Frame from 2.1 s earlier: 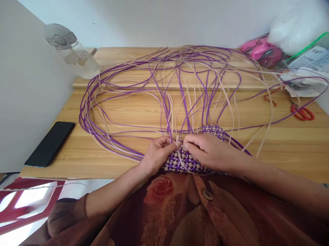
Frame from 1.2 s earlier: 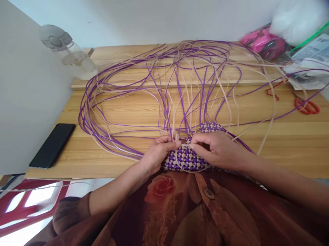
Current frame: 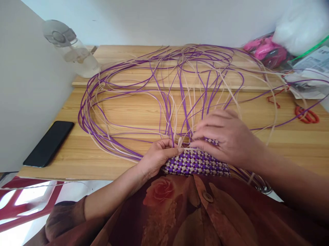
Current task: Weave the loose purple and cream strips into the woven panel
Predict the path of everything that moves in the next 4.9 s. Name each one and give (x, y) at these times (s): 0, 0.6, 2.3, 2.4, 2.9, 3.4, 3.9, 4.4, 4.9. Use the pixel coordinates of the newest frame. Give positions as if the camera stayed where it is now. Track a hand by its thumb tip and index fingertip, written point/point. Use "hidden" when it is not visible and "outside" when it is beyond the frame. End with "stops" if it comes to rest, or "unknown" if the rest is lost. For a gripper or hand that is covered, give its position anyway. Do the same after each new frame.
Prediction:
purple and cream woven panel: (196, 159) (197, 161) (200, 156) (199, 156) (199, 155) (198, 158) (193, 157) (198, 152) (200, 150)
cream strip: (181, 143) (182, 142) (179, 129) (179, 141) (179, 141) (154, 130) (178, 148) (179, 155) (181, 163)
left hand: (185, 150)/(179, 150) (184, 150)/(177, 151) (183, 148)/(176, 151) (184, 148)/(177, 151) (183, 148)/(177, 150) (180, 149)/(179, 142) (179, 146)/(175, 150) stops
right hand: (194, 141)/(193, 139) (184, 143)/(188, 144) unknown

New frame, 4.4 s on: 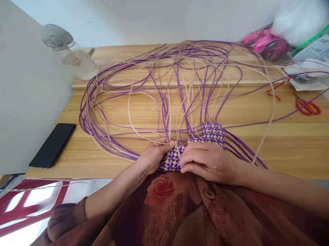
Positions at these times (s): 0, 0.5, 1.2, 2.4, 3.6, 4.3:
purple and cream woven panel: (197, 148) (200, 146) (201, 147) (199, 151) (194, 154) (196, 155)
cream strip: (178, 152) (181, 159) (179, 160) (187, 119) hidden hidden
left hand: (179, 143)/(177, 146) (179, 143)/(176, 146) (180, 144)/(177, 151) (180, 151)/(177, 146) (179, 150)/(173, 145) (174, 143)/(169, 143)
right hand: (184, 171)/(183, 168) (182, 178)/(187, 180) (181, 179)/(187, 180) (194, 95)/(199, 101) (176, 131)/(178, 130) (182, 122)/(177, 122)

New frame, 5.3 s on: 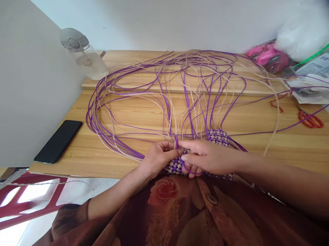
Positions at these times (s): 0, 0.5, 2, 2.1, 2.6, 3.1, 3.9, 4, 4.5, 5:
purple and cream woven panel: (200, 156) (200, 159) (197, 161) (197, 161) (197, 162) (196, 164) (197, 162) (197, 163) (199, 162) (200, 157)
purple strip: (178, 147) (178, 146) (177, 154) (177, 154) (177, 154) (190, 162) (195, 149) (194, 149) (180, 142) (179, 140)
left hand: (184, 152)/(179, 153) (183, 152)/(181, 152) (182, 147)/(177, 151) (184, 146)/(177, 151) (184, 148)/(176, 153) (184, 148)/(175, 153) (181, 146)/(175, 153) (180, 144)/(174, 153) (183, 149)/(175, 152) (182, 150)/(175, 152)
right hand: (181, 158)/(173, 152) (180, 139)/(169, 139) (187, 151)/(194, 157) (187, 152)/(194, 157) (191, 154)/(195, 157) (183, 157)/(179, 159) (183, 146)/(183, 148) (181, 147)/(184, 149) (199, 140)/(195, 141) (190, 164)/(188, 168)

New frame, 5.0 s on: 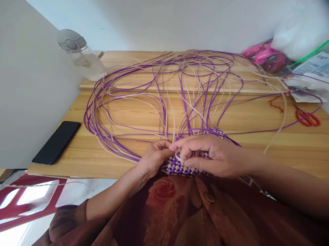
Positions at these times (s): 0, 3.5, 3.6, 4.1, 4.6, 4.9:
purple strip: (178, 139) (175, 141) (174, 143) (174, 156) (174, 152) (174, 155)
left hand: (181, 150)/(174, 152) (180, 148)/(173, 152) (179, 148)/(173, 152) (177, 150)/(175, 145) (173, 147)/(171, 150) (175, 148)/(170, 153)

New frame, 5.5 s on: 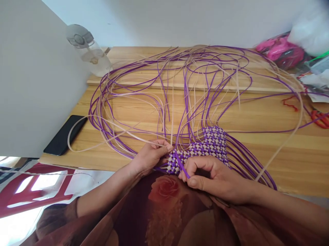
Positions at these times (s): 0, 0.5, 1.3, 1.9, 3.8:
purple and cream woven panel: (203, 150) (204, 147) (200, 156) stops
purple strip: (181, 165) (183, 159) (184, 163) (184, 119) hidden
left hand: (177, 145)/(169, 151) (182, 147)/(178, 152) (180, 143)/(178, 148) (179, 144)/(177, 148) (178, 145)/(170, 146)
right hand: (186, 181)/(191, 184) (181, 172)/(189, 174) (181, 148)/(184, 152) (186, 104)/(191, 108) (233, 87)/(227, 91)

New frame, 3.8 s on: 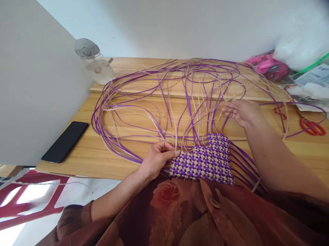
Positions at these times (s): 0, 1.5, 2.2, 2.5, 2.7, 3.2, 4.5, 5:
purple and cream woven panel: (204, 163) (202, 160) (199, 167) (200, 165) (197, 165) (198, 165) (198, 166) (202, 161)
cream strip: (176, 137) (178, 156) (177, 149) (177, 148) (177, 155) (176, 158) (192, 147) (186, 150)
left hand: (181, 152)/(172, 153) (183, 156)/(176, 159) (183, 155)/(178, 158) (182, 157)/(180, 156) (182, 157)/(178, 150) (181, 149)/(176, 154) stops
right hand: (229, 97)/(223, 101) (178, 166)/(168, 152) (181, 153)/(182, 156) (173, 138)/(177, 140) (186, 148)/(193, 152) (185, 154)/(190, 160) (177, 147)/(180, 149) unknown

